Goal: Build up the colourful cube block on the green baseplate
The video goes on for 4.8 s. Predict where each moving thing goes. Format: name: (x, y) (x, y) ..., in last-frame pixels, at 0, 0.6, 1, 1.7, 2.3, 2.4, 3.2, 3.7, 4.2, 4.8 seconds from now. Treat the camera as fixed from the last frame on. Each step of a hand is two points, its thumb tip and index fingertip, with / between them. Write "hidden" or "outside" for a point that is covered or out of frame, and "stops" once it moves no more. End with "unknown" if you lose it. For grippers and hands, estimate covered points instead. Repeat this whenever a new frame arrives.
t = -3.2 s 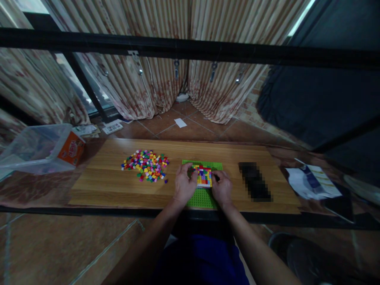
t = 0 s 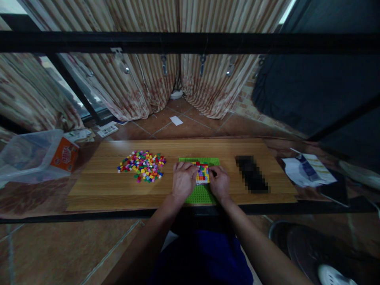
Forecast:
pile of colourful small bricks: (142, 165) (142, 165) (142, 165) (142, 165) (142, 165) (142, 165) (150, 172) (158, 182) (154, 178) (154, 178)
left hand: (197, 171)/(199, 171) (194, 172)/(197, 169) (192, 172)/(191, 161) (194, 169)/(192, 162) (139, 174)/(138, 167) (121, 171)/(120, 166) (138, 155)/(145, 154) (146, 161)/(154, 160) (125, 166)/(132, 164) (129, 168)/(133, 167)
right hand: (210, 171)/(207, 172) (210, 171)/(207, 172) (210, 171)/(206, 172) (210, 171)/(207, 172) (211, 171)/(211, 172) (209, 167)/(209, 168) (143, 155)/(140, 154) (153, 160)/(149, 161) (173, 184)/(168, 182) (168, 190)/(168, 189)

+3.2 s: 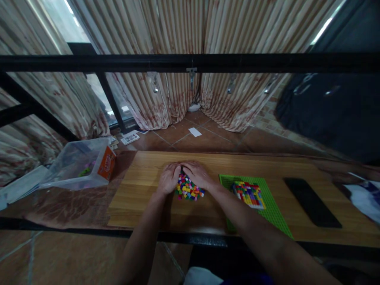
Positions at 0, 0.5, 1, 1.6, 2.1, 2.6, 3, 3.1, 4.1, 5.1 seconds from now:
pile of colourful small bricks: (188, 186) (201, 199) (199, 195) stops
small blue brick: hidden hidden hidden hidden hidden (249, 232) (250, 233) (251, 235) hidden (250, 268)
small dark brick: hidden hidden hidden hidden (223, 206) (253, 236) (254, 235) (254, 237) (248, 191) (252, 191)
left hand: (179, 167)/(184, 166) (190, 175)/(194, 174) (170, 180)/(172, 176) (172, 181)/(172, 180) (173, 183)/(167, 178) (251, 236)/(241, 228) (258, 240)/(245, 233) (259, 241)/(246, 235) (256, 273)/(249, 275) (256, 272)/(248, 271)
right hand: (183, 168)/(178, 166) (198, 175)/(191, 175) (226, 206)/(219, 202) (215, 211)/(213, 209) (226, 210)/(219, 206) (262, 233)/(249, 232) (262, 242)/(252, 234) (262, 242)/(253, 236) (253, 192)/(245, 192) (261, 195)/(251, 192)

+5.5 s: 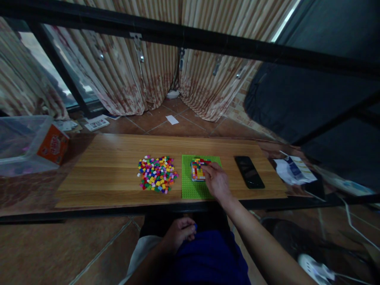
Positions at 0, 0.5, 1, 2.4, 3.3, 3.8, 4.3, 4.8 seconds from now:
small blue brick: (196, 226) (195, 227) (195, 226) (195, 226) (195, 227) (199, 215) (195, 191) (210, 192)
left hand: (198, 227)/(195, 230) (198, 228)/(195, 230) (198, 227)/(195, 229) (198, 227)/(195, 229) (198, 226)/(195, 228) (200, 215)/(198, 219) (197, 195)/(192, 192) (208, 194)/(205, 194)
right hand: (206, 170)/(199, 169) (208, 167)/(204, 168) (206, 167)/(201, 169) (205, 168)/(199, 165) (206, 168)/(199, 164) (204, 169)/(196, 162) (204, 184)/(200, 178) (213, 195)/(208, 191)

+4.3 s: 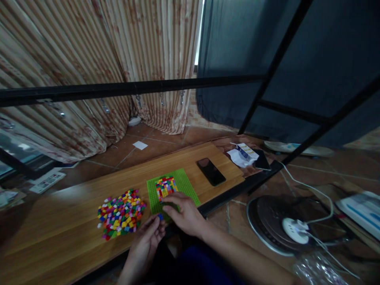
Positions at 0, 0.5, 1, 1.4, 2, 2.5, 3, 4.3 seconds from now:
small blue brick: (160, 217) (172, 212) hidden hidden hidden hidden hidden hidden
left hand: (162, 220)/(160, 218) (172, 215)/(172, 215) (158, 208)/(156, 201) (160, 209)/(160, 202) stops
right hand: (164, 207)/(159, 202) (172, 215)/(168, 213) (179, 185)/(173, 185) (171, 185)/(168, 189) (170, 186)/(166, 188) (170, 190)/(167, 188) (174, 186)/(167, 184) (170, 182)/(171, 177)

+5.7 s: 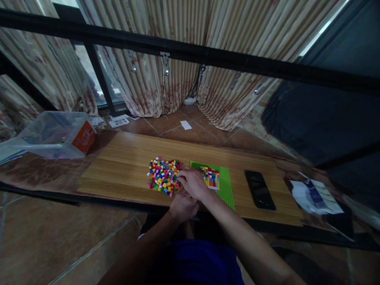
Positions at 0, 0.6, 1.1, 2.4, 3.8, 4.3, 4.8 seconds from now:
small red brick: (178, 176) (219, 176) (217, 174) (219, 171) hidden hidden hidden
left hand: (196, 201)/(197, 200) (199, 196)/(198, 200) (199, 196)/(198, 199) (199, 194)/(200, 194) (200, 209)/(200, 205) stops
right hand: (179, 179)/(175, 182) (220, 176)/(219, 177) (217, 176)/(218, 175) (218, 172)/(219, 171) (187, 182)/(183, 182) (185, 182)/(178, 177) (189, 180)/(183, 180)

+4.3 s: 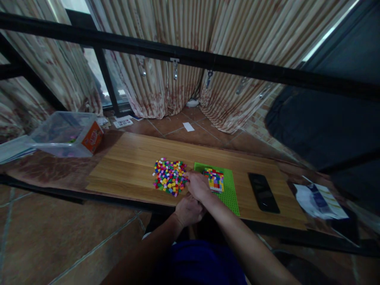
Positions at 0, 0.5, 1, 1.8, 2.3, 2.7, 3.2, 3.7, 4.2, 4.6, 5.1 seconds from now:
small pink brick: (187, 179) (190, 179) (224, 179) (222, 179) (222, 179) hidden hidden hidden hidden hidden hidden
small white brick: hidden hidden hidden hidden hidden hidden hidden hidden hidden (179, 167) (191, 172)
right hand: (189, 183)/(182, 178) (194, 181)/(188, 181) (227, 180)/(223, 178) (225, 178)/(228, 170) (223, 176)/(227, 172) (226, 175)/(225, 176) (222, 175)/(223, 174) (224, 173)/(224, 172) (182, 170)/(180, 171) (180, 170)/(177, 170) (194, 174)/(189, 172)

